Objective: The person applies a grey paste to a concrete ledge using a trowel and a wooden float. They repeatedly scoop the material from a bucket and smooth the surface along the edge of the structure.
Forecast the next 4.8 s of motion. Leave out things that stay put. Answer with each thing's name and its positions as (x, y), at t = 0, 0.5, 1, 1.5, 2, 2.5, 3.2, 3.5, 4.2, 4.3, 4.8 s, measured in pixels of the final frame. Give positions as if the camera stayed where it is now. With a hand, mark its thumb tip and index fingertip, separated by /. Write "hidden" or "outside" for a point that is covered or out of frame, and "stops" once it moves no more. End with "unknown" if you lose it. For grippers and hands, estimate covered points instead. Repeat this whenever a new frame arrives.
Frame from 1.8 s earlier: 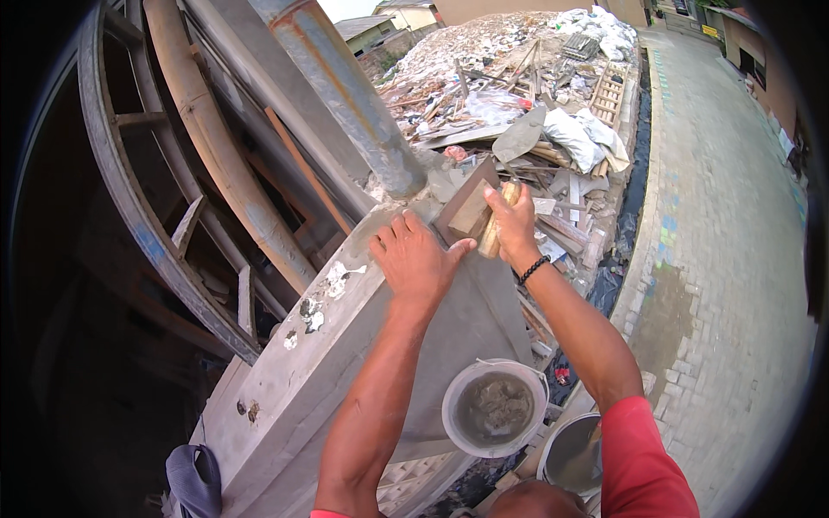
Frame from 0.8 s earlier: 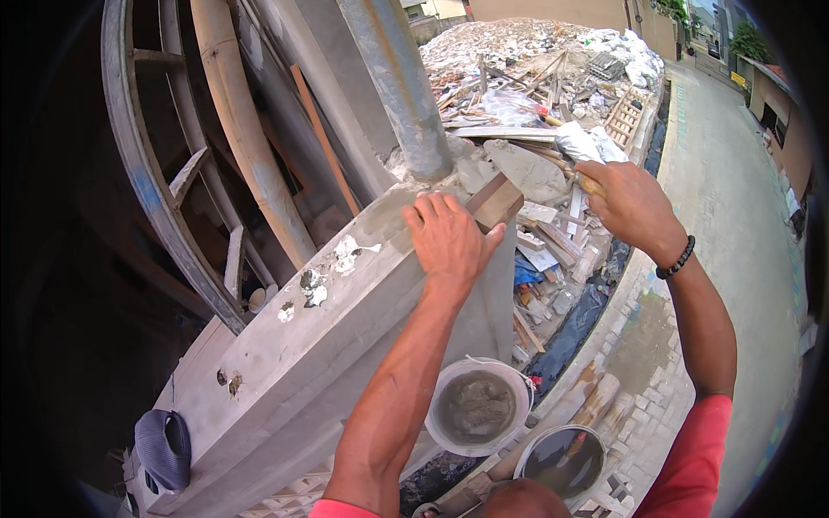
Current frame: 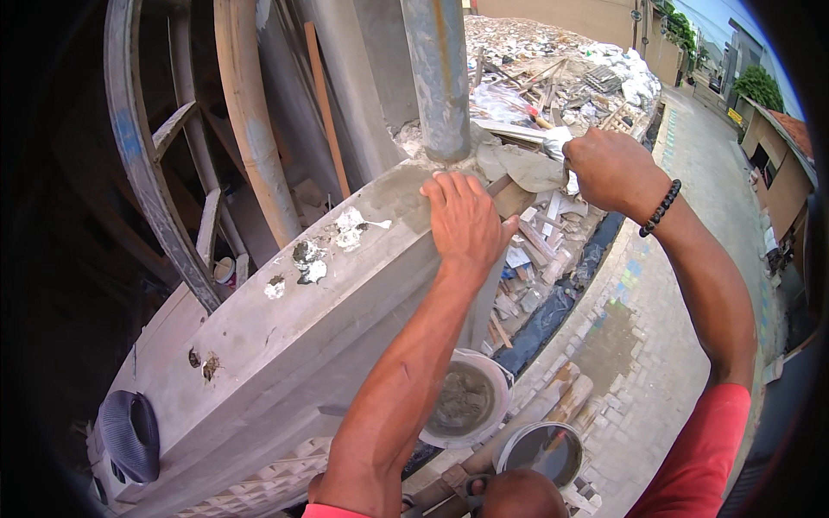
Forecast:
metal trowel with wooden handle: (534, 170) (581, 170) (527, 177) (564, 184) (518, 175) (560, 179) (523, 162) (558, 175) (546, 154) (538, 163) (599, 177)
right hand: (584, 167)/(584, 169) (640, 186)/(629, 178) (582, 175)/(573, 172) (625, 185)/(621, 185) (572, 171)/(566, 169) (615, 179)/(608, 176) (572, 159)/(569, 158) (607, 176)/(606, 175) (570, 194)/(560, 213) (562, 202)/(553, 220) (625, 225)/(616, 230)

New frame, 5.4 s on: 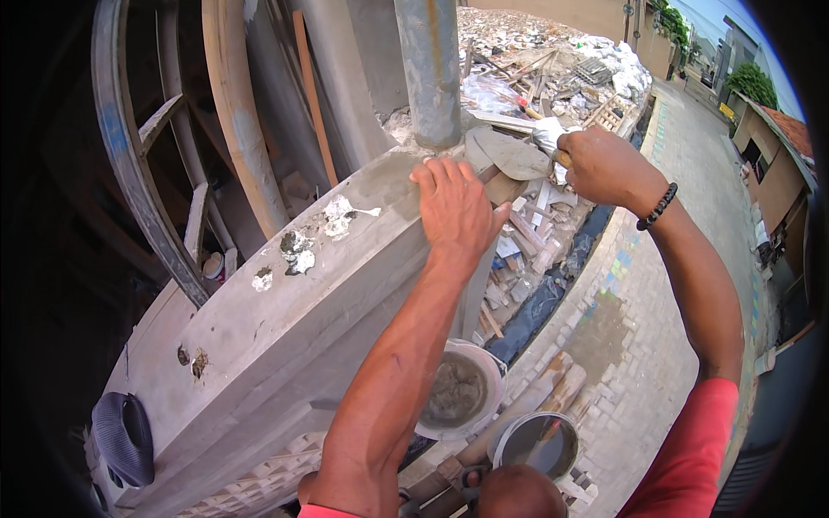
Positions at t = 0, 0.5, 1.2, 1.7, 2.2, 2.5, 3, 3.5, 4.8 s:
metal trowel with wooden handle: (519, 158) (528, 164) (543, 163) (516, 166) (543, 160) (538, 165) (519, 156) (519, 144) (580, 155)
right hand: (580, 167)/(577, 162) (595, 174)/(588, 167) (597, 163)/(598, 163) (583, 172)/(572, 163) (592, 158)/(595, 160) (607, 170)/(601, 166) (576, 153)/(567, 148) (579, 146)/(575, 143) (626, 159)/(623, 154)

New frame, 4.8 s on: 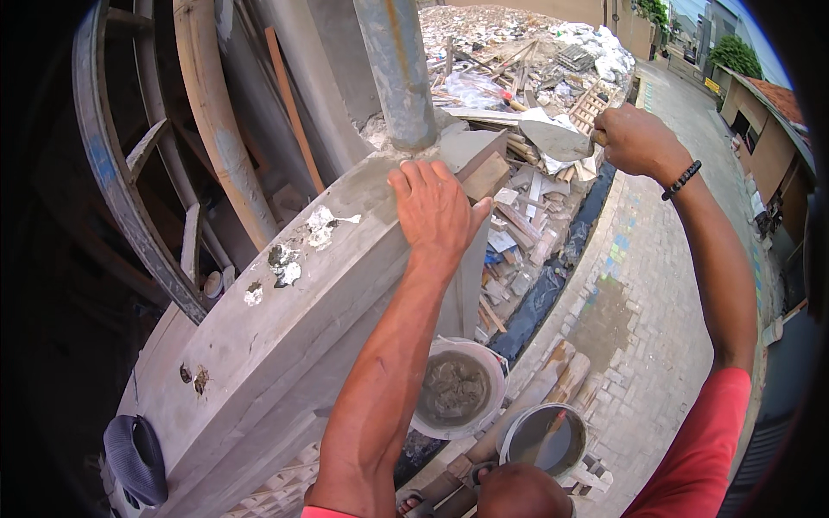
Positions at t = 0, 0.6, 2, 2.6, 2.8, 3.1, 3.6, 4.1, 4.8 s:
metal trowel with wooden handle: (563, 142) (537, 189) (555, 189) (517, 181) (527, 170) (515, 188) (515, 143) (476, 160) (527, 175)
wooden float: (483, 172) (478, 175) (481, 176) (483, 161) (478, 181) (482, 163) (474, 181) (479, 193) (474, 183)
left hand: (483, 202)/(437, 179) (482, 204)/(433, 176) (480, 207)/(432, 164) (478, 209)/(430, 162) (478, 209)/(430, 164) (478, 210)/(429, 164) (478, 208)/(431, 164) (478, 209)/(427, 138) (475, 210)/(427, 139)
right hand: (611, 142)/(608, 137) (569, 242)/(550, 246) (586, 229)/(564, 234) (562, 216)/(544, 228) (573, 213)/(550, 222) (564, 220)/(548, 228) (557, 191)/(543, 175) (527, 197)/(529, 181) (597, 192)/(571, 170)

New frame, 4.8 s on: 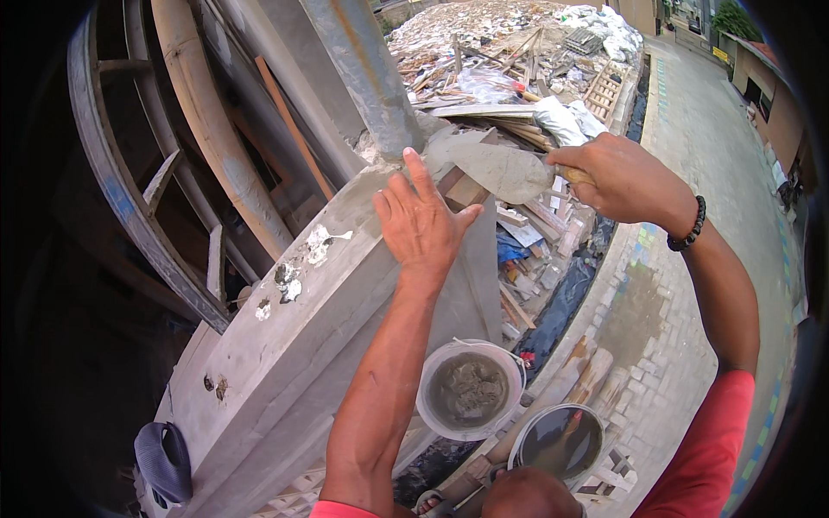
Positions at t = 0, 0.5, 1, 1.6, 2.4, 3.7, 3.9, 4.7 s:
metal trowel with wooden handle: (513, 174) (504, 183) (472, 171) (549, 135) (504, 143) (503, 143) (561, 128) (512, 129)
right hand: (588, 184)/(559, 163) (574, 170)/(539, 160) (541, 155)/(506, 144) (599, 127)/(585, 121) (555, 132)/(537, 124) (558, 128)/(539, 121) (603, 129)/(591, 117) (486, 171)/(505, 170)

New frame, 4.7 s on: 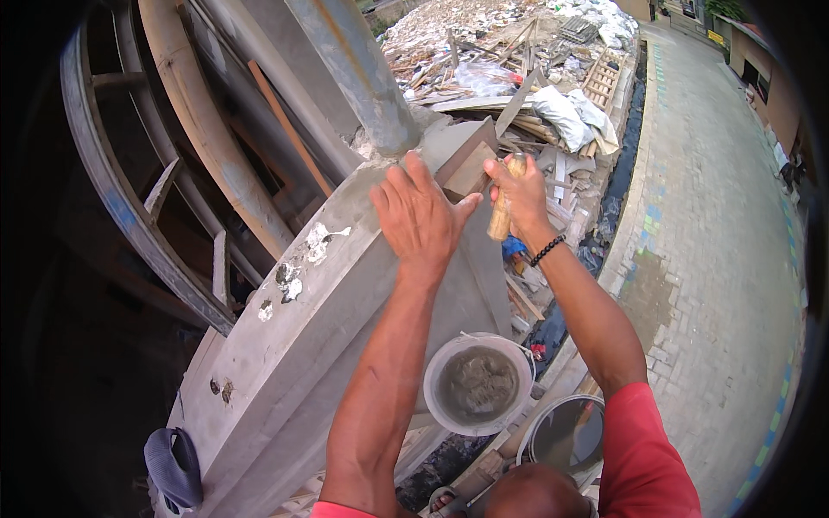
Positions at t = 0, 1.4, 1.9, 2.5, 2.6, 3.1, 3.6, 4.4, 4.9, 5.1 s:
metal trowel with wooden handle: (509, 117) (541, 124) (548, 379) (485, 389) (489, 382) (491, 389) (490, 392) (480, 390) (593, 250) (541, 160)
left hand: (473, 202)/(414, 156) (452, 233)/(470, 205) (462, 219)/(468, 194) (461, 217)/(466, 196) (458, 217)/(464, 196) (452, 221)/(466, 196) (453, 219)/(467, 193) (460, 219)/(471, 194) (462, 229)/(476, 205) (465, 229)/(477, 205)
right hand: (485, 160)/(504, 159) (539, 175)/(553, 170) (594, 375)/(594, 353) (506, 365)/(509, 363) (510, 358)/(513, 357) (503, 362)/(506, 362) (505, 366)/(506, 367) (517, 373)/(506, 363) (618, 300)/(614, 285) (601, 206)/(593, 185)

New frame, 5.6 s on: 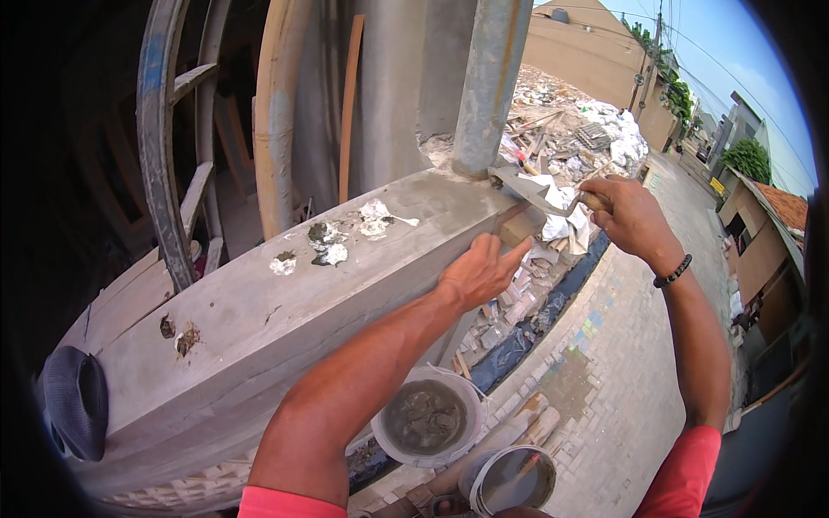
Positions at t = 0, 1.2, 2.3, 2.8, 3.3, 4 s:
metal trowel with wooden handle: (541, 197) (530, 211) (535, 191) (572, 201) (521, 202) (549, 221)
right hand: (600, 213)/(589, 191) (584, 231)/(583, 225) (586, 198)/(580, 192) (632, 225)/(621, 210) (584, 217)/(576, 208) (615, 236)/(602, 218)

